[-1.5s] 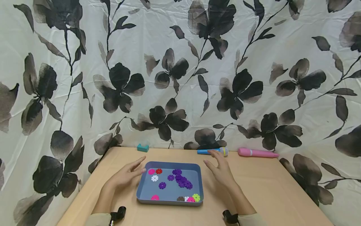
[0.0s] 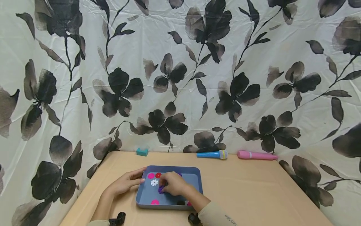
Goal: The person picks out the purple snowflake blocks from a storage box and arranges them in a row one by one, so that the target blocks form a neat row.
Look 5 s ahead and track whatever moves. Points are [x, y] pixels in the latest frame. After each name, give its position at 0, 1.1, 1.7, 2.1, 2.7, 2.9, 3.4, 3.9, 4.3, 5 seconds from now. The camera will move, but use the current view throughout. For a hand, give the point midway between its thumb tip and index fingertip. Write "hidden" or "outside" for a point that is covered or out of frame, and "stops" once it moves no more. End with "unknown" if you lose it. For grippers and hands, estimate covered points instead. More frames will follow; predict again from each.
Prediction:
purple snowflake block: [161, 190] [200, 168] [207, 176] [207, 181] stops
purple snowflake block: hidden hidden hidden hidden hidden hidden hidden [187, 185] [189, 183] [207, 172]
right hand: [159, 191] [200, 168] [206, 177] [206, 182] [203, 169] [195, 170] [186, 187] [186, 189] [187, 183] [207, 172]

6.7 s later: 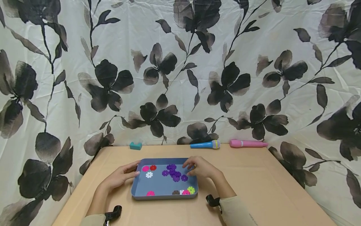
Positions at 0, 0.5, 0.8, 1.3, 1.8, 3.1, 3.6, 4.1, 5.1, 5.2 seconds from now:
purple snowflake block: [184, 178] [183, 178] [183, 178] [184, 175] [193, 165] [214, 170] stops
right hand: [184, 172] [182, 180] [182, 181] [182, 176] [191, 166] [213, 172] [213, 167] [201, 156] [175, 173] [175, 174]

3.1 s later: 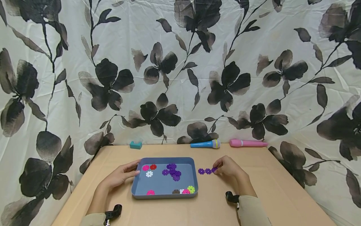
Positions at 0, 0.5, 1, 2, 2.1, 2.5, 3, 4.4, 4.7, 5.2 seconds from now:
purple snowflake block: hidden hidden [177, 173] [177, 173] [177, 173] [177, 173] [178, 175] [210, 161] [214, 163] [221, 169]
right hand: [213, 171] [213, 166] [201, 155] [175, 172] [175, 173] [176, 175] [176, 176] [210, 161] [215, 164] [221, 171]

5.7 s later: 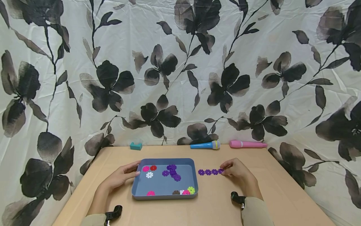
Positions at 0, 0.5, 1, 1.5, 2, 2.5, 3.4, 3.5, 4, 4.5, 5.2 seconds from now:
purple snowflake block: [177, 178] [177, 178] [177, 178] [177, 178] [177, 178] [176, 178] [185, 169] [187, 167] [199, 160] [215, 157] [227, 167]
right hand: [221, 171] [218, 159] [203, 155] [184, 161] [175, 172] [174, 179] [183, 170] [185, 169] [198, 161] [215, 157] [227, 169]

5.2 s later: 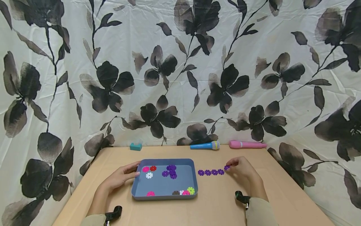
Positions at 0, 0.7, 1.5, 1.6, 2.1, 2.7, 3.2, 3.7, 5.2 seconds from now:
left hand: [138, 169] [138, 168] [138, 168] [138, 168] [138, 169] [140, 161] [139, 159] [144, 163] [141, 165]
right hand: [227, 169] [226, 173] [210, 155] [205, 155] [189, 159] [178, 163] [172, 168] [168, 173] [171, 171]

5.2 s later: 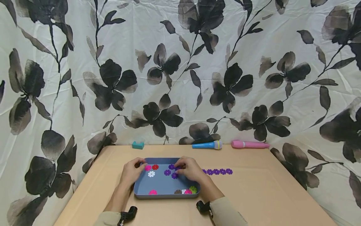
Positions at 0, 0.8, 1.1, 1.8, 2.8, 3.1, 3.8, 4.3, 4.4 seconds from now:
purple snowflake block: [177, 168] [213, 157] [222, 159] [235, 169] stops
right hand: [174, 170] [213, 158] [222, 160] [235, 171] [215, 157] [196, 156] [174, 165] [175, 171] [175, 171]

